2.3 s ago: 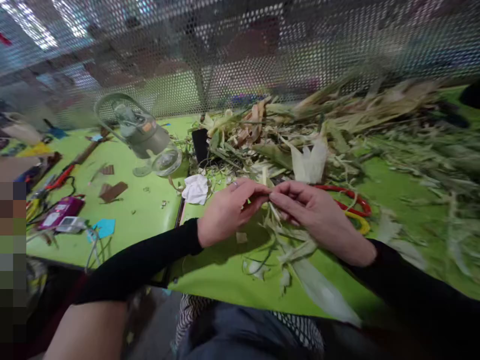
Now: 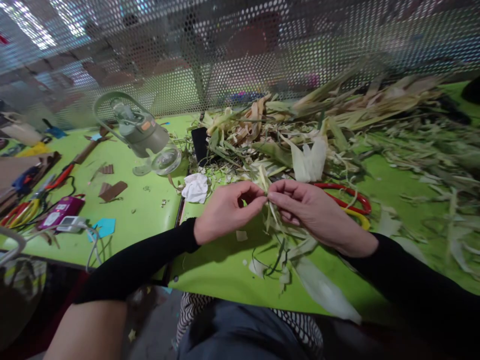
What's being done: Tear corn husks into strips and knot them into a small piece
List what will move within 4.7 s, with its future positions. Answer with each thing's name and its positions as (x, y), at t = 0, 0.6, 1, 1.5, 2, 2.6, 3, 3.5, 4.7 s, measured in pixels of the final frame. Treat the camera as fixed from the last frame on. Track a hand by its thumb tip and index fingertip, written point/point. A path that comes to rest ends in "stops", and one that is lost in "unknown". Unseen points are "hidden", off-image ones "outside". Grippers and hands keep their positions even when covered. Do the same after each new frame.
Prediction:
knotted corn husk strips: (267, 199) (260, 195) (263, 195) (263, 200) (268, 192) (260, 139) (267, 124) (264, 117) (297, 117)
scissors with red and yellow handles: (334, 197) (334, 197) (334, 197) (334, 197) (334, 197) (311, 194) (309, 190) (327, 184) (382, 137)
left hand: (266, 198)/(262, 201) (259, 191)/(256, 195) (249, 189)/(248, 192) (266, 198)/(254, 200) (261, 194)/(264, 185) (272, 130)/(271, 130) (274, 104)/(271, 115) (272, 98)/(267, 110) (297, 113)/(295, 113)
right hand: (261, 194)/(269, 197) (259, 202)/(260, 201) (273, 194)/(282, 206) (269, 192)/(277, 203) (280, 187)/(292, 202) (319, 209)/(332, 204) (319, 198)/(322, 192) (342, 193)/(356, 189) (372, 158)/(414, 153)

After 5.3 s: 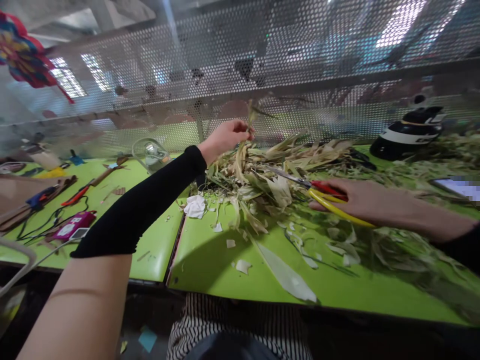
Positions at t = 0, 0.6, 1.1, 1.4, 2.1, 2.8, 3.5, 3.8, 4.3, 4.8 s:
knotted corn husk strips: (248, 135) (225, 151) (251, 193) (260, 193) (255, 183) (244, 173) (237, 170) (239, 171) (241, 176) (234, 173)
scissors with red and yellow handles: (313, 188) (288, 192) (290, 177) (297, 175) (283, 182) (271, 189) (275, 183) (271, 187) (271, 190) hidden
left hand: (247, 136)/(251, 134) (237, 147)/(237, 146) (249, 202)/(251, 192) (262, 200)/(261, 210) (257, 183)/(259, 191) (245, 172)/(246, 178) (239, 168)/(246, 175) (244, 165)/(246, 175) (248, 170)/(245, 181) (235, 168)/(243, 170)
right hand: (298, 203)/(320, 196) (287, 194)/(277, 208) (254, 186)/(269, 187) (259, 181)/(275, 183) unknown

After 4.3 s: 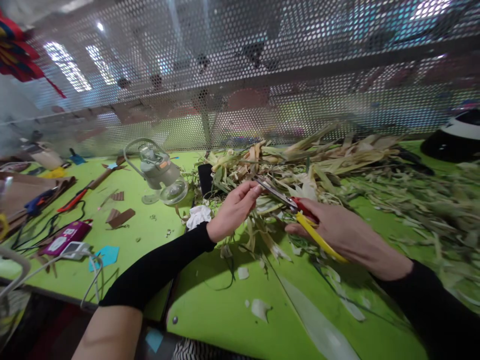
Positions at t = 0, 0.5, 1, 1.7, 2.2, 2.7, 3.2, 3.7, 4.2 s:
knotted corn husk strips: (257, 188) (247, 184) (282, 200) (283, 208) (285, 203) (284, 205) (282, 206) (287, 204) (279, 202)
scissors with red and yellow handles: (298, 210) hidden hidden (310, 235) stops
left hand: (267, 181)/(261, 194) (248, 177)/(258, 181) (287, 182)/(284, 186) (286, 195)/(277, 202) (291, 193)/(274, 201) (278, 190)/(271, 195) (285, 194)/(271, 200) (299, 212)/(288, 217) (285, 195)/(277, 205)

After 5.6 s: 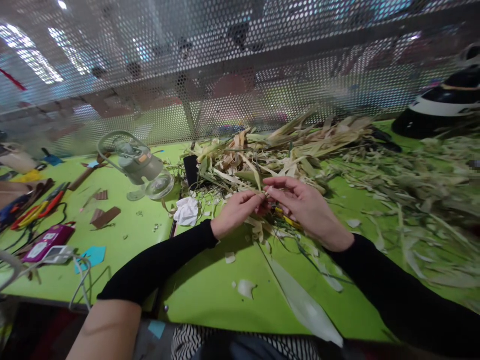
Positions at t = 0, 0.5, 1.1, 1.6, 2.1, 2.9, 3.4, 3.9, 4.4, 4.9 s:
knotted corn husk strips: (263, 193) (263, 188) (263, 188) (260, 189) (266, 191) (277, 198) (260, 175) (260, 182) (251, 179) (248, 166)
left hand: (268, 192)/(268, 206) (265, 185)/(267, 199) (267, 188)/(266, 200) (262, 188)/(263, 199) (268, 190)/(267, 204) (282, 200)/(263, 210) (241, 165)/(233, 159) (260, 174)/(249, 187) (245, 184)/(240, 192) (245, 160)/(249, 176)
right hand: (265, 189)/(264, 182) (267, 184)/(280, 175) (264, 186)/(265, 189) (382, 124)/(385, 148) (293, 164)/(291, 165) (306, 157)/(291, 174) (281, 170)/(290, 181) (268, 180)/(276, 180) (274, 165)/(283, 162) (282, 162)/(295, 161)

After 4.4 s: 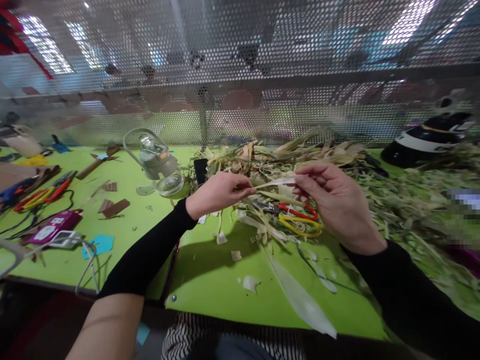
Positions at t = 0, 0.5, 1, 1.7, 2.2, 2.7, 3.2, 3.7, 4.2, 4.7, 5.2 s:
knotted corn husk strips: (264, 185) (263, 173) (256, 191) (239, 174) (243, 176) (242, 175) (242, 179) (243, 180) (244, 180) (245, 182) (244, 185)
scissors with red and yellow handles: (281, 211) (281, 211) (281, 211) (302, 208) (302, 214) (307, 214) (303, 211) (303, 214) stops
left hand: (258, 189)/(252, 196) (261, 168)/(263, 182) (277, 188)/(265, 193) (249, 171)/(250, 178) (255, 174)/(255, 182) (252, 173)/(254, 180) (259, 182)/(259, 186) (258, 183)/(258, 187) (260, 182)/(259, 188) (263, 183)/(259, 190) (265, 188)/(259, 192)
right hand: (287, 175)/(294, 173) (295, 173)/(305, 173) (272, 199)/(277, 200) (297, 221)/(311, 221) (287, 224)/(304, 226) (292, 227)/(307, 218) (287, 223)/(305, 217) (293, 224)/(318, 231) (296, 224)/(314, 233) (299, 226)/(317, 234) (290, 225)/(313, 231)

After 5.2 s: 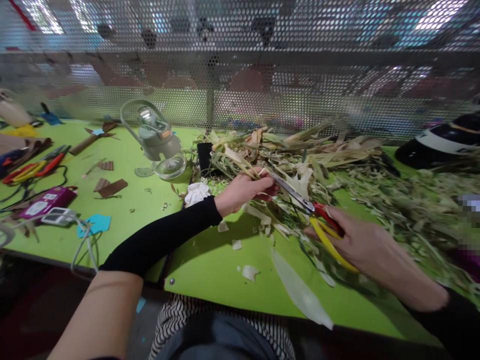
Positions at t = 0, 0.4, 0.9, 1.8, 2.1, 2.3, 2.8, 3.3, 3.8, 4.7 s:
knotted corn husk strips: (253, 173) (254, 174) (255, 170) (273, 185) (270, 187) (268, 186) (271, 185) (270, 187) stops
scissors with red and yellow handles: (313, 212) (314, 213) (324, 215) (341, 217) stops
left hand: (276, 178)/(270, 182) (278, 180)/(270, 183) (274, 173)/(270, 178) (271, 185)/(277, 191) (268, 193)/(274, 198) (269, 194)/(274, 198) (273, 188)/(272, 194) (268, 185)/(270, 190) (272, 193)/(270, 188) (276, 194)/(269, 184)

